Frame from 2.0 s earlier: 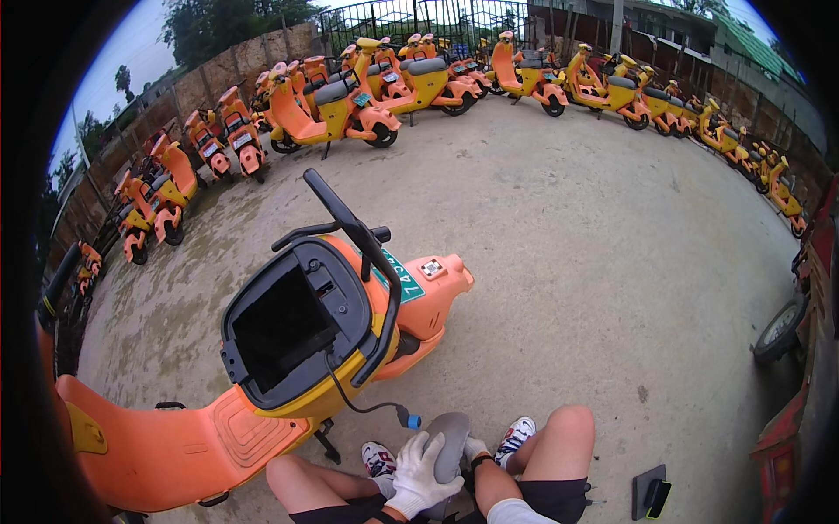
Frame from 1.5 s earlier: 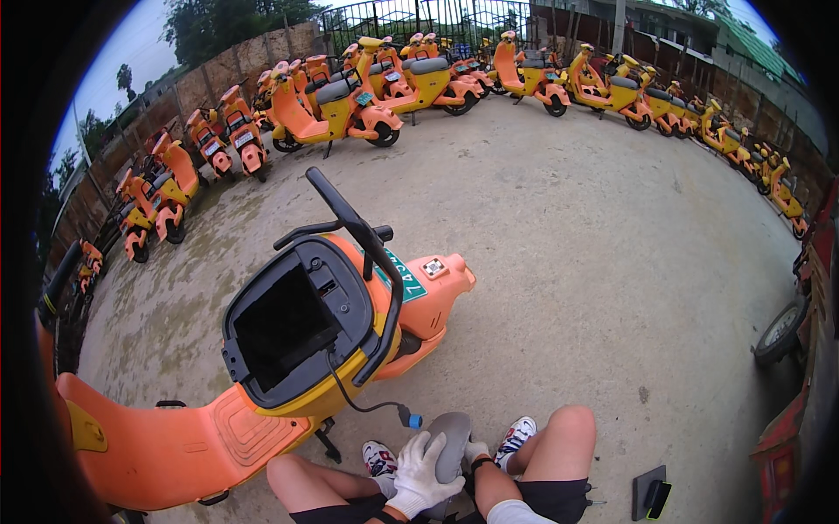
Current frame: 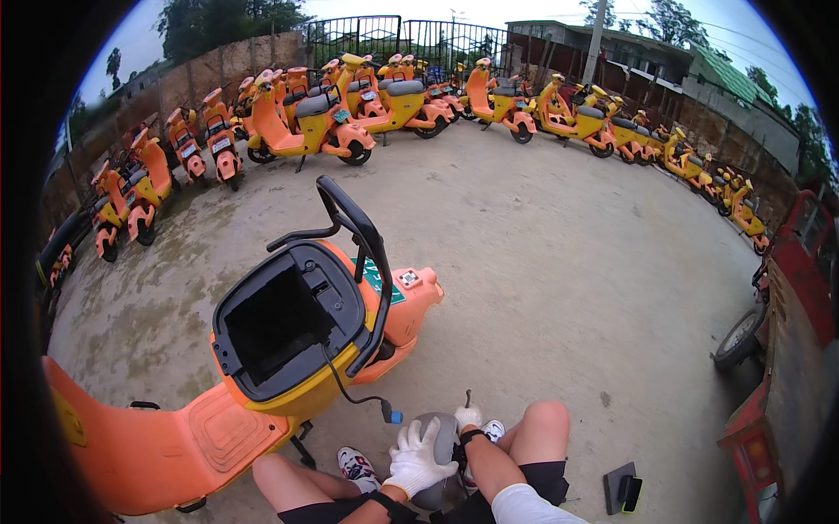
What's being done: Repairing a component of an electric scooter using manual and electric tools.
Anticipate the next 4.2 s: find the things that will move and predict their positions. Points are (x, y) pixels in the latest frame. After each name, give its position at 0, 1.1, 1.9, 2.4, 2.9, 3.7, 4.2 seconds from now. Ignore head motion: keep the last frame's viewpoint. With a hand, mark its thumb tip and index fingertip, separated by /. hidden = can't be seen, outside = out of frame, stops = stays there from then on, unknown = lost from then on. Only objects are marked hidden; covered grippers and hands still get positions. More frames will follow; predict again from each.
gray scooter seat: (434, 458) (416, 457) (412, 457) (411, 457) (415, 453) (421, 448) (409, 449)
small metal hand tool: (468, 402) (567, 472) (558, 477) (558, 479) (555, 480) (472, 357) (442, 463)
left hand: (453, 467)/(432, 422) (418, 450)/(405, 404) stops
right hand: (458, 406)/(460, 410) (562, 465)/(555, 468) (547, 475)/(543, 475) (546, 477)/(541, 476) (541, 477)/(536, 476) (475, 345)/(459, 346) (439, 469)/(439, 472)

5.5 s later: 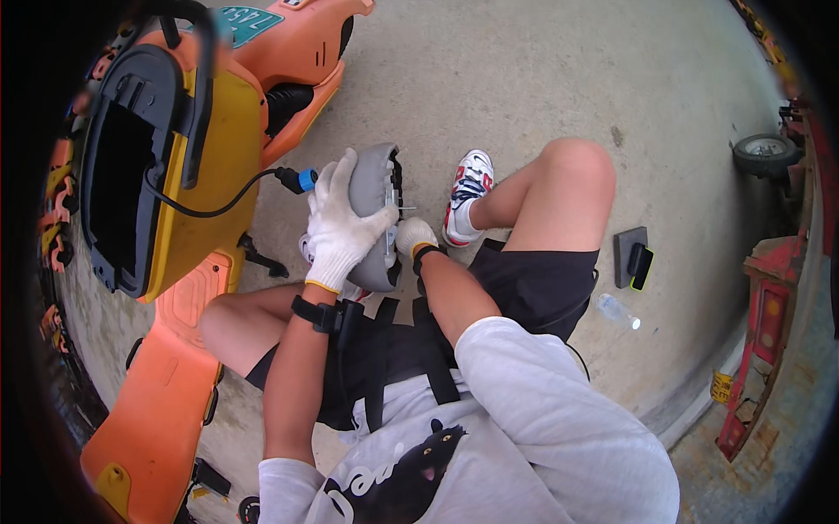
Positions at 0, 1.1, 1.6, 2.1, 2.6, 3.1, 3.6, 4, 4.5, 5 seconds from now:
gray scooter seat: (374, 216) (365, 202) (352, 202) (358, 200) (356, 204) (346, 219) (358, 213) (357, 212) (356, 215) (363, 209)
small metal hand tool: hidden (396, 232) (394, 250) (399, 238) (403, 227) (398, 219) (404, 215) (395, 227) hidden hidden
left hand: (387, 212)/(348, 153) (370, 189)/(329, 143) (355, 180)/(313, 140) (366, 179)/(323, 140) (366, 180)/(322, 141) (356, 199)/(313, 159) (371, 194)/(326, 151) (367, 196)/(322, 153) (367, 199)/(324, 156) (376, 191)/(333, 145)
right hand: (389, 238)/(400, 235) (398, 227)/(405, 242) (393, 253)/(400, 259) (410, 255)/(413, 249) (397, 237)/(409, 238) (398, 229)/(407, 230) (405, 222)/(407, 231) (388, 226)/(384, 234) (402, 245)/(410, 242) (405, 216)/(414, 217)

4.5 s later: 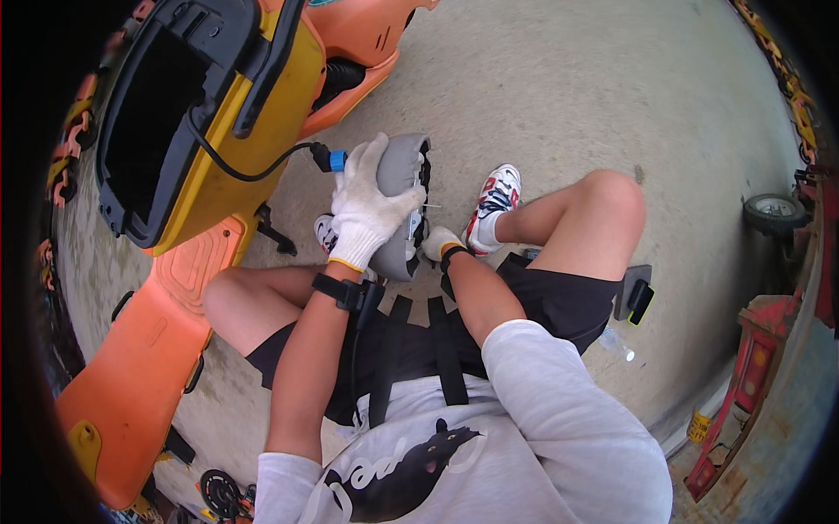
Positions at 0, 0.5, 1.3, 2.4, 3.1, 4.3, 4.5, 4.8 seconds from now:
gray scooter seat: (400, 206) (409, 201) (400, 210) (441, 193) hidden (399, 211) (396, 212) (379, 220)
small metal hand tool: hidden hidden hidden hidden (433, 208) (433, 208) (431, 212) (415, 220)
left hand: (415, 193)/(379, 139) (426, 187)/(392, 131) (415, 195)/(378, 142) (455, 187)/(425, 126) unknown
right hand: (423, 244)/(430, 243) (431, 216)/(438, 220) (429, 210)/(431, 225) (454, 249)/(455, 245) (424, 224)/(418, 236) (430, 203)/(429, 212) (436, 207)/(432, 218) (430, 214)/(431, 225)

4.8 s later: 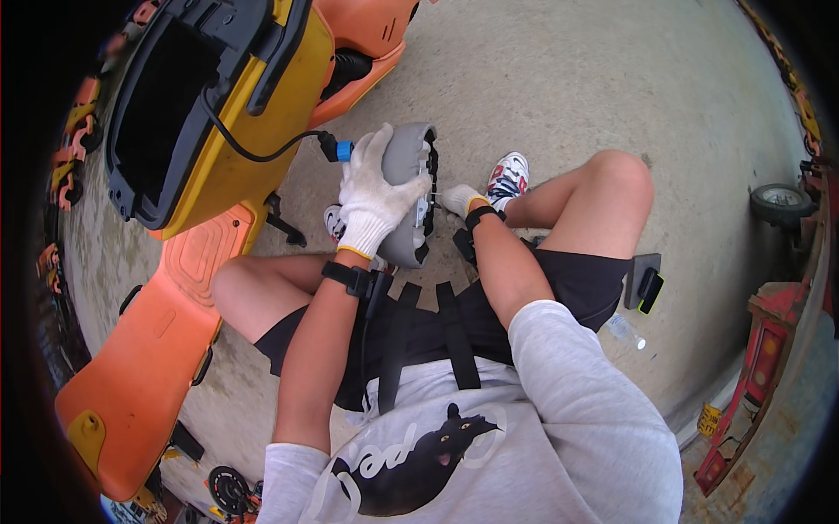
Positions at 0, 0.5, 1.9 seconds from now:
gray scooter seat: (408, 195) (431, 187) (408, 194)
small metal hand tool: (440, 203) (464, 198) hidden
right hand: (456, 198)/(456, 209) (464, 194)/(461, 204) (453, 221)/(456, 223)

